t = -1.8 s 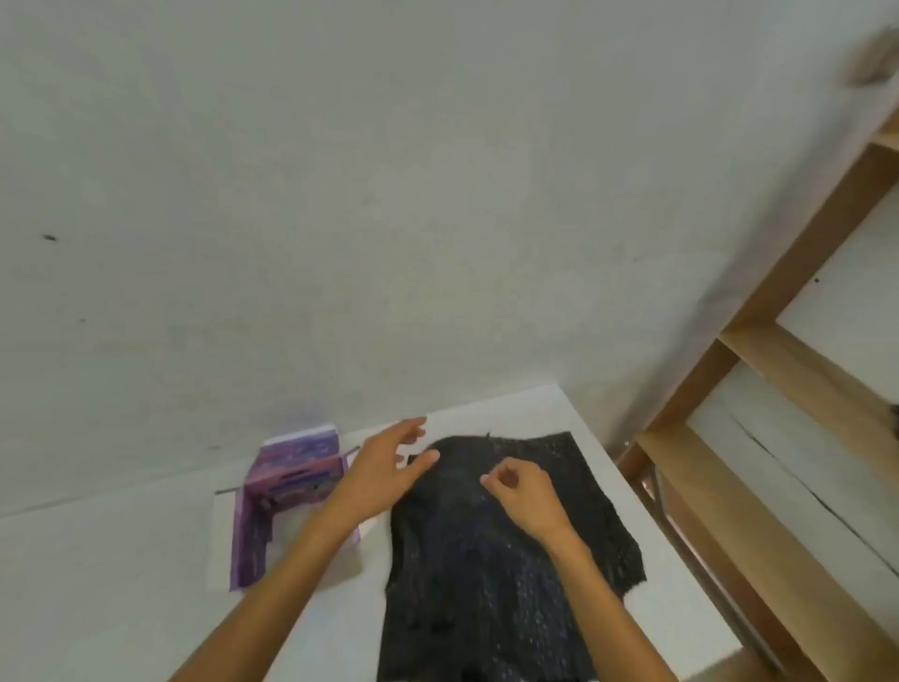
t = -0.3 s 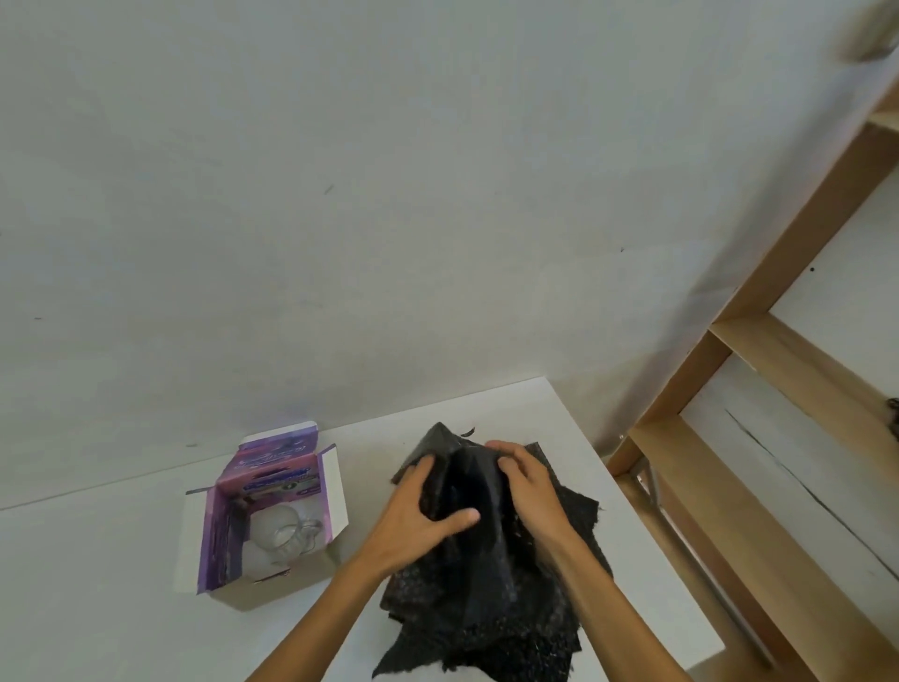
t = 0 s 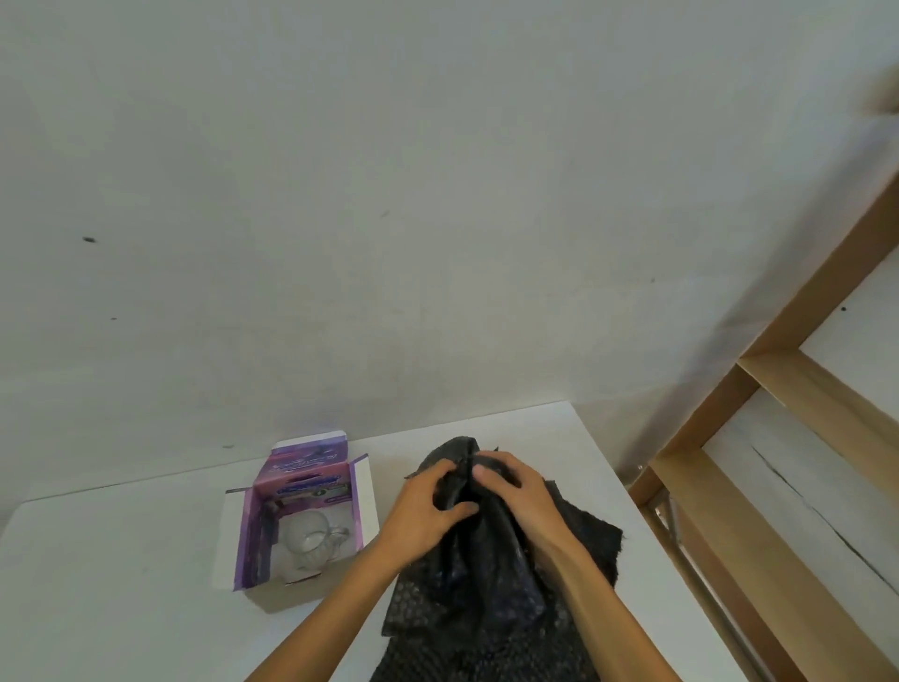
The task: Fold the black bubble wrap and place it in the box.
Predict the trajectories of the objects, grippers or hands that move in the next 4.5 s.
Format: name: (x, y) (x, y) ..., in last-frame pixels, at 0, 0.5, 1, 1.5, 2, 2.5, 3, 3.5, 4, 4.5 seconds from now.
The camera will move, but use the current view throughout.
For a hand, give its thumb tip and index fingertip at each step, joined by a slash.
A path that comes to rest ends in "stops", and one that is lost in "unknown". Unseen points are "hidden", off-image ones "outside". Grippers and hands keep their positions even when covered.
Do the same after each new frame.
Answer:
black bubble wrap sheet: (468, 541) (465, 527) (423, 464) (275, 514) (256, 520) (251, 517) (282, 507) (280, 505) (265, 488) (281, 486)
left hand: (484, 498)/(475, 466) (441, 496)/(406, 459) (425, 433)/(407, 427) (277, 497)/(290, 476) (238, 519)/(236, 489) (262, 509)/(263, 491) (285, 530)/(290, 497) (277, 504)/(278, 495) (265, 514)/(268, 501) (269, 513)/(270, 512)
right hand: (473, 470)/(472, 457) (484, 483)/(479, 478) (436, 391)/(429, 375) (302, 500)/(294, 471) (271, 549)/(269, 512) (269, 514)/(271, 493) (326, 512)/(304, 484) (309, 506)/(305, 485) (285, 516)/(280, 497) (288, 510)/(293, 517)

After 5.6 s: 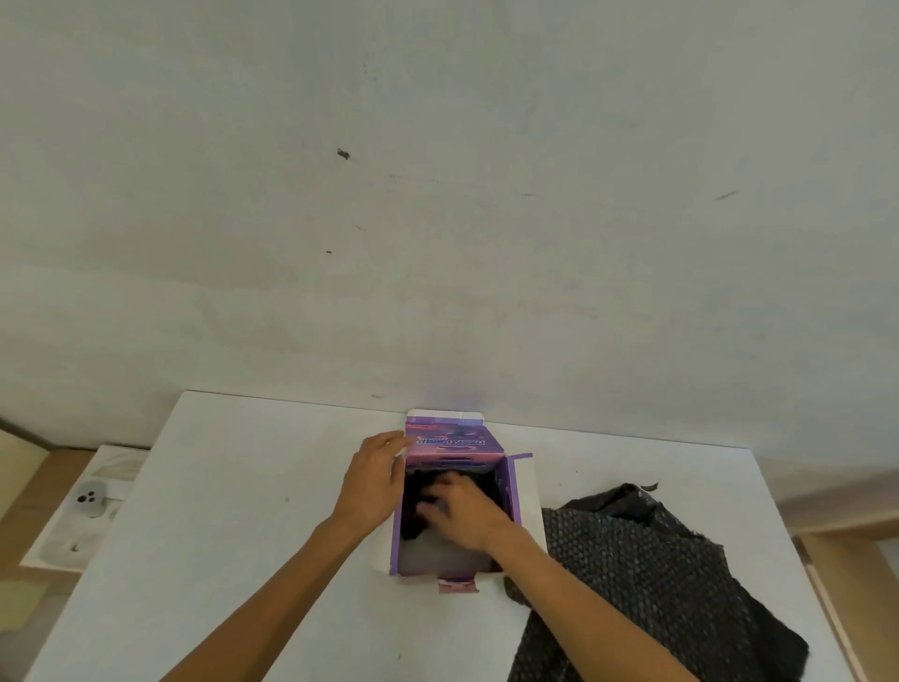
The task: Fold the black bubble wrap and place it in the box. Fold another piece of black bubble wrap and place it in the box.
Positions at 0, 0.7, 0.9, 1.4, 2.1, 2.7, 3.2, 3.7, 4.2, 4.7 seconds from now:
black bubble wrap sheet: (428, 492) (458, 493) stops
black bubble wrap sheet: (629, 591) (658, 653) (678, 652) (699, 624) (486, 521) (452, 538) (446, 530) (445, 529) (440, 554) (446, 567)
left hand: (407, 461)/(408, 436) (593, 641)/(592, 587) outside/(631, 580) (631, 513)/(690, 495) (447, 461)/(468, 448) (461, 543)/(453, 523) (443, 563)/(437, 506) (424, 530)/(419, 523) (461, 516)/(453, 507) (435, 544)/(441, 549)
right hand: (421, 505)/(418, 494) (619, 674)/(621, 640) (649, 651)/(650, 645) (726, 634)/(728, 605) (515, 547)/(523, 458) (472, 545)/(466, 496) (472, 559)/(462, 556) (472, 530)/(453, 456) (497, 570)/(466, 545) (486, 555)/(459, 549)

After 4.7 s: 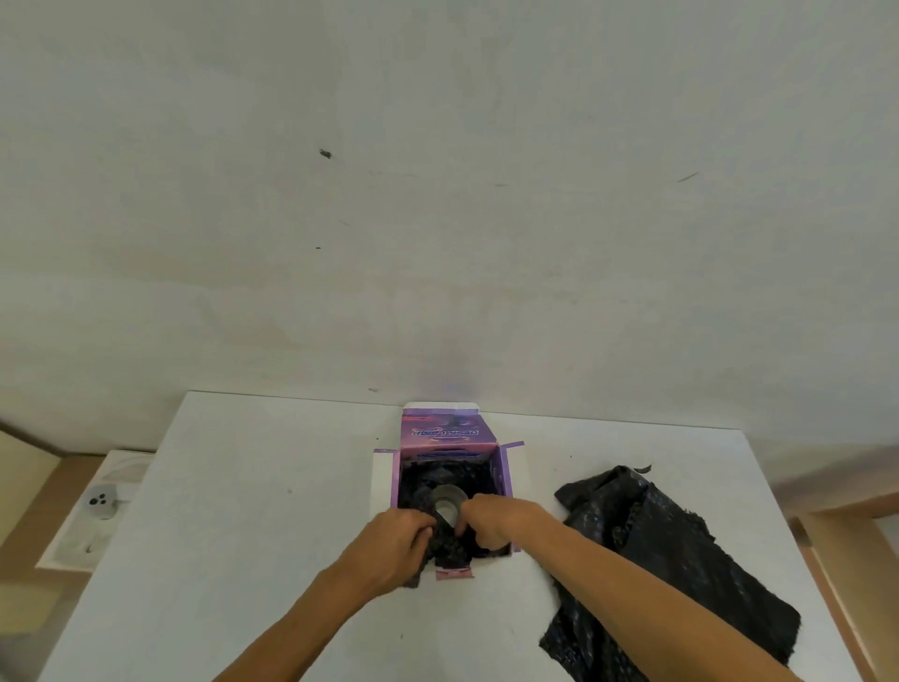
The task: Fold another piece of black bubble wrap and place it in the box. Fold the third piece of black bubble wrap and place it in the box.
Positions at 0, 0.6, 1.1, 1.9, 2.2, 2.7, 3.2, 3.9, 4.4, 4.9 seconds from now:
black bubble wrap sheet: (441, 546) (422, 534) (412, 536) (452, 547) (452, 547) (452, 547) (452, 547) (452, 547) hidden hidden
black bubble wrap sheet: (695, 570) (695, 570) (695, 570) (695, 570) (695, 570) (682, 565) (665, 544) (561, 444) (442, 443) (460, 497)
left hand: (430, 525)/(436, 530) (425, 486)/(434, 478) (409, 489)/(416, 470) (454, 489)/(453, 471) (603, 561)/(606, 554) (665, 573)/(621, 551) (674, 516)/(656, 498) (532, 398)/(524, 393) (412, 453)/(402, 380) (428, 505)/(436, 497)
right hand: (482, 535)/(456, 532) (437, 544)/(427, 537) (412, 535)/(416, 540) (510, 487)/(508, 501) (636, 581)/(650, 573) (683, 611)/(682, 595) (694, 595)/(698, 548) (587, 484)/(614, 441) (488, 499)/(486, 446) (466, 544)/(472, 498)

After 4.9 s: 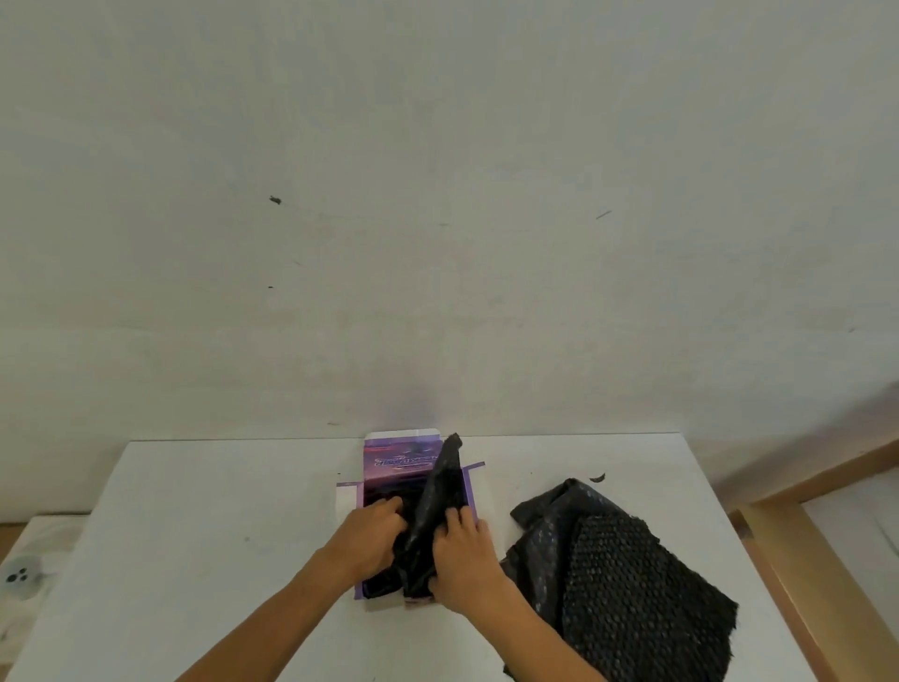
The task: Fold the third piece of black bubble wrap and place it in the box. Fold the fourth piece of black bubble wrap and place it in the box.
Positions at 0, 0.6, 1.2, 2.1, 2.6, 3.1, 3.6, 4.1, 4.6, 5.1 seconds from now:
black bubble wrap sheet: (426, 523) (417, 533) (420, 539) (416, 535) (421, 559) (423, 563) (433, 550) (453, 575) stops
black bubble wrap sheet: (639, 598) (639, 598) (639, 598) (639, 598) (639, 598) (639, 598) (639, 598) (639, 598) (663, 637) (605, 535)
left hand: (394, 535)/(402, 526) (418, 558)/(402, 545) (424, 563)/(423, 513) (411, 576)/(397, 539) (410, 577)/(412, 571) (405, 568)/(405, 549) (456, 566)/(442, 560) (551, 570)/(556, 570) (587, 603)/(576, 600) (569, 495)/(592, 481)
right hand: (433, 570)/(437, 523) (420, 559)/(438, 528) (453, 565)/(453, 562) (446, 564)/(425, 511) (449, 553)/(425, 516) (463, 557)/(455, 539) (471, 557)/(465, 552) (575, 631)/(597, 623) (603, 653)/(614, 655) (643, 526)/(697, 490)

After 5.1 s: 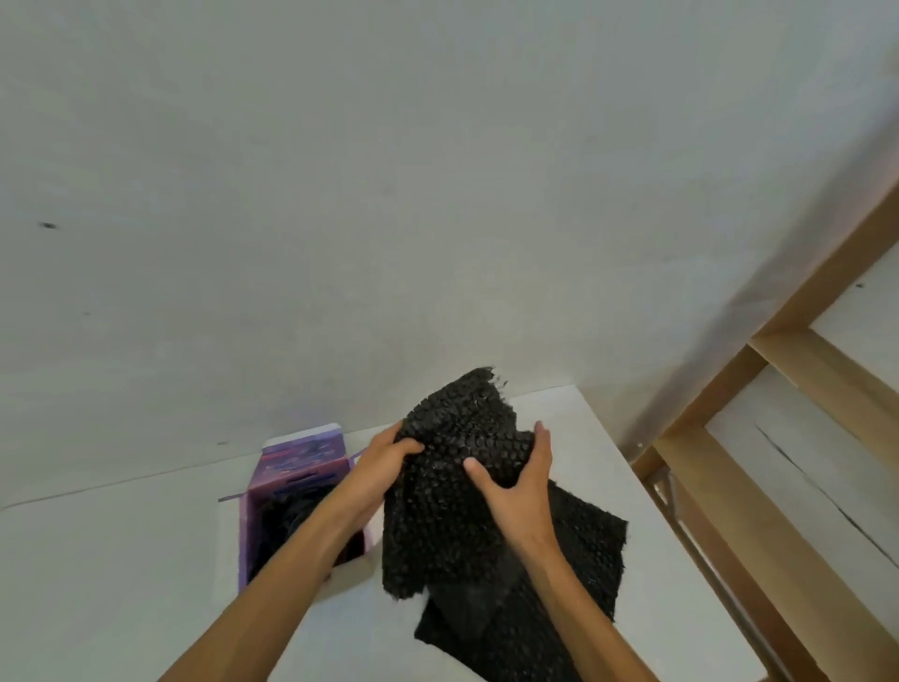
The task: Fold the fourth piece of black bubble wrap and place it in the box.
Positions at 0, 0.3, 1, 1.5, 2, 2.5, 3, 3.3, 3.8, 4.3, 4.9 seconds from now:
black bubble wrap sheet: (452, 478) (319, 432) (299, 520) (293, 529) (285, 528) (289, 533) (292, 525) stops
black bubble wrap sheet: (475, 598) (475, 598) (475, 598) (475, 598) (475, 598) (475, 598) (475, 598) (475, 598) (462, 515) (429, 505) (230, 451)
left hand: (417, 450)/(432, 432) (259, 362)/(286, 391) (287, 543)/(286, 525) (273, 544)/(280, 533) (264, 529)/(270, 490) (278, 579)/(276, 528) (299, 537)/(283, 502) (292, 558)/(289, 502) (357, 500)/(370, 488) (452, 484)/(445, 458) (223, 468)/(228, 424)
right hand: (467, 458)/(528, 420) (369, 390)/(375, 379) (328, 522)/(331, 498) (300, 501)/(296, 486) (303, 531)/(298, 509) (302, 539)/(288, 495) (316, 565)/(322, 526) (314, 555)/(311, 520) (456, 521)/(430, 478) (460, 471)/(449, 453) (338, 446)/(318, 419)

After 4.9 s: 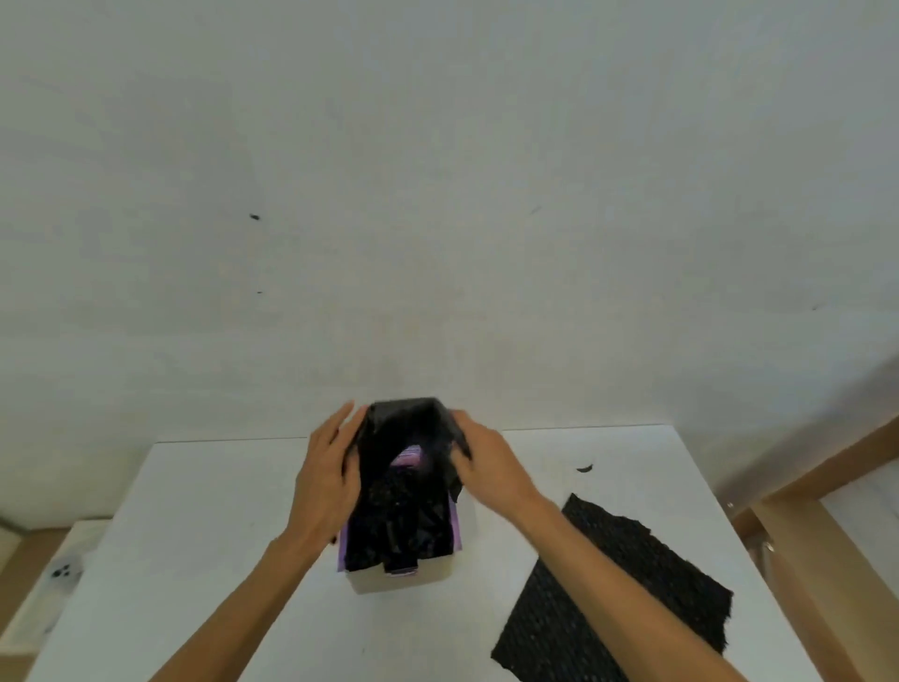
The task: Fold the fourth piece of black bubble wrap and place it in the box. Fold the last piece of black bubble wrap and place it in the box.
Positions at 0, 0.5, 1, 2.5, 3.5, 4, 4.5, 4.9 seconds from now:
black bubble wrap sheet: (407, 436) (399, 509) (398, 515) (408, 515) (393, 511) stops
black bubble wrap sheet: (618, 605) (618, 605) (618, 605) (618, 605) (621, 627) (620, 632) (685, 618) (616, 522)
left hand: (351, 446)/(361, 407) (392, 539)/(389, 478) (392, 539)/(393, 499) (410, 529)/(408, 483) (576, 589)/(563, 564) (566, 588)/(533, 564) (658, 570)/(644, 592) (569, 460)/(567, 432)
right hand: (455, 446)/(440, 417) (420, 546)/(415, 535) (400, 544)/(398, 484) (436, 529)/(438, 511) (665, 651)/(694, 656) (666, 639)/(665, 650) (719, 592)/(697, 593) (682, 513)/(690, 485)

